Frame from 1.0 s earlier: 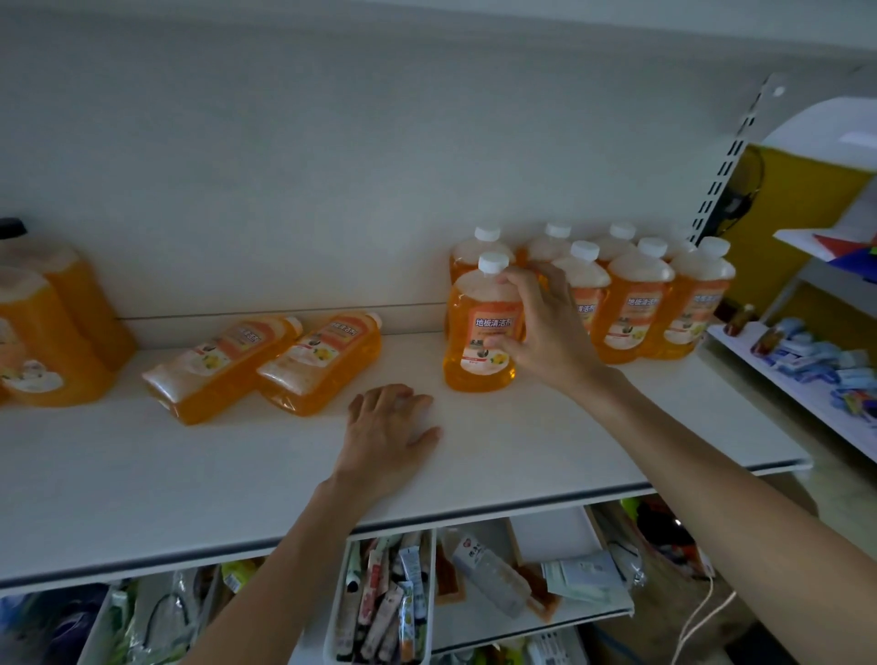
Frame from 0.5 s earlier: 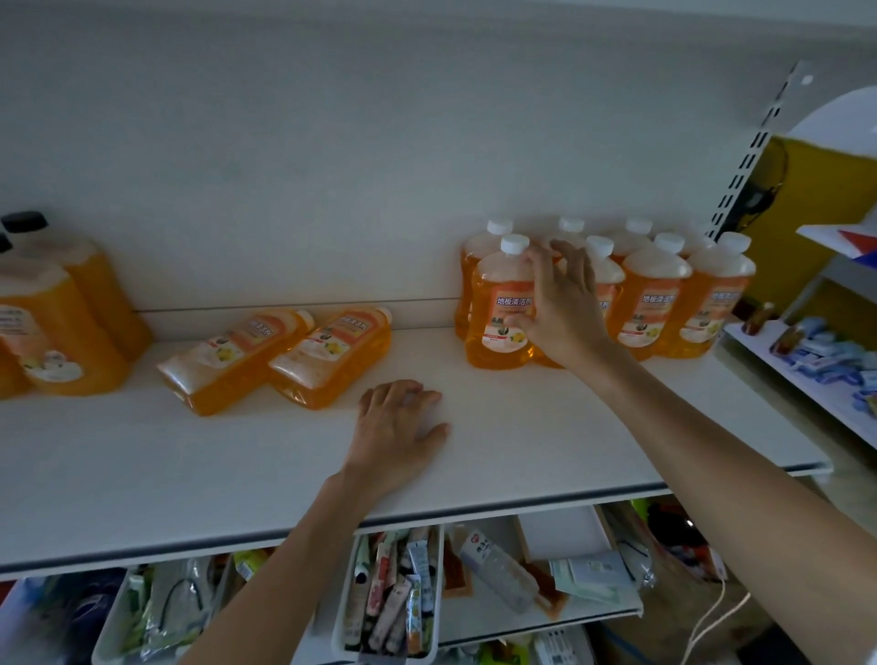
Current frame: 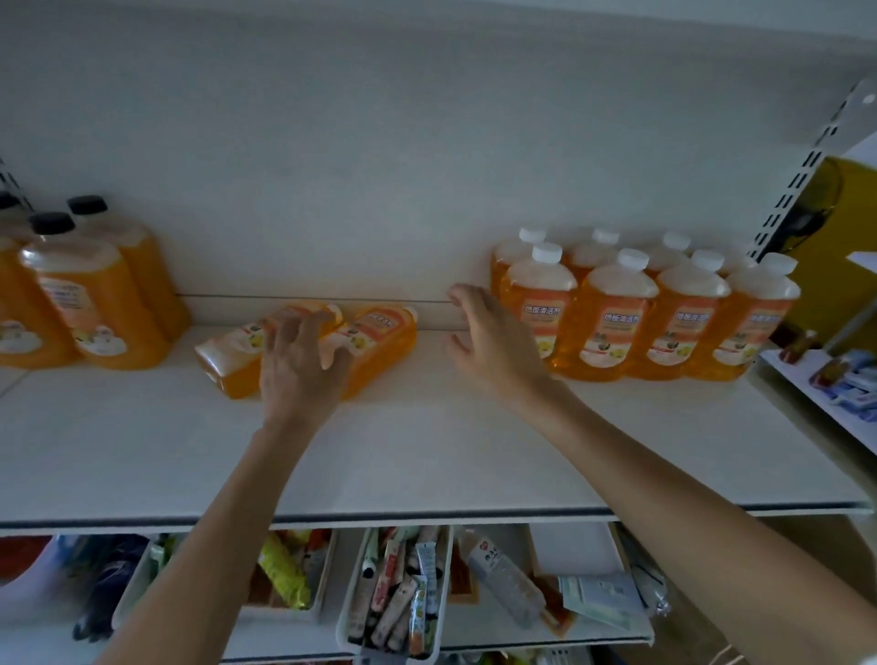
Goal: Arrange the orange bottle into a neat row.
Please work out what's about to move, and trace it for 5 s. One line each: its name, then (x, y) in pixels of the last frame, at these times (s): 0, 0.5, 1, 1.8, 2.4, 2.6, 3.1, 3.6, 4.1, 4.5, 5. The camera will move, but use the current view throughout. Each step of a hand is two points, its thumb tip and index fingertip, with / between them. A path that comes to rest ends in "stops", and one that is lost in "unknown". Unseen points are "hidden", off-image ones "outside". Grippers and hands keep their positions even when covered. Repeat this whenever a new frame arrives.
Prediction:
orange bottle with white cap: (362, 348) (382, 359) (391, 357) (405, 354) (440, 316) (443, 305) (446, 291) (446, 293) (443, 286) stops
orange bottle with white cap: (256, 351) (256, 351) (256, 351) (256, 351) (256, 351) (256, 351) (256, 351) (270, 348) (341, 385) (363, 385) (365, 367)
left hand: (344, 344)/(329, 324) (389, 381)/(357, 357) (391, 396)/(368, 346) (402, 411)/(369, 336) (407, 424)/(407, 395) (408, 425)/(410, 394) (408, 426)/(412, 392) (253, 353)/(220, 327) (319, 381)/(315, 367) (360, 406)/(318, 357) (365, 414)/(335, 353)
right hand: (448, 331)/(453, 291) (376, 353)/(412, 315) (382, 355)/(394, 311) (396, 354)/(428, 287) (437, 330)/(444, 247) (450, 309)/(445, 230) (457, 291)/(451, 215) (435, 295)/(446, 219) (371, 358)/(382, 342) (360, 368)/(370, 318) (365, 378)/(381, 290)

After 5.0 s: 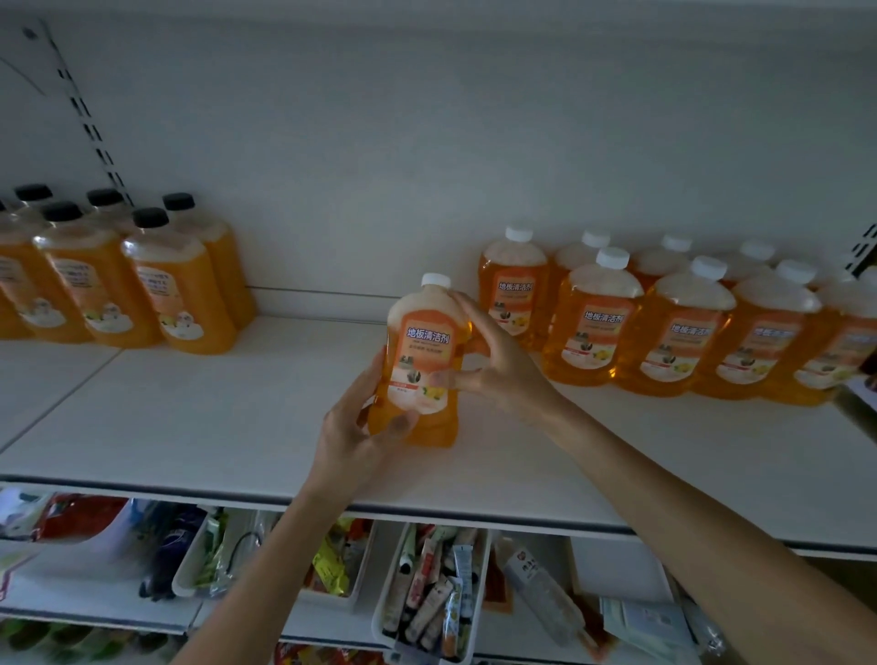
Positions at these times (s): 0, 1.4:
orange bottle with white cap: (422, 365) (517, 317)
left hand: (420, 411)/(394, 348) (469, 419)/(434, 378)
right hand: (422, 375)/(442, 289) (516, 339)/(549, 272)

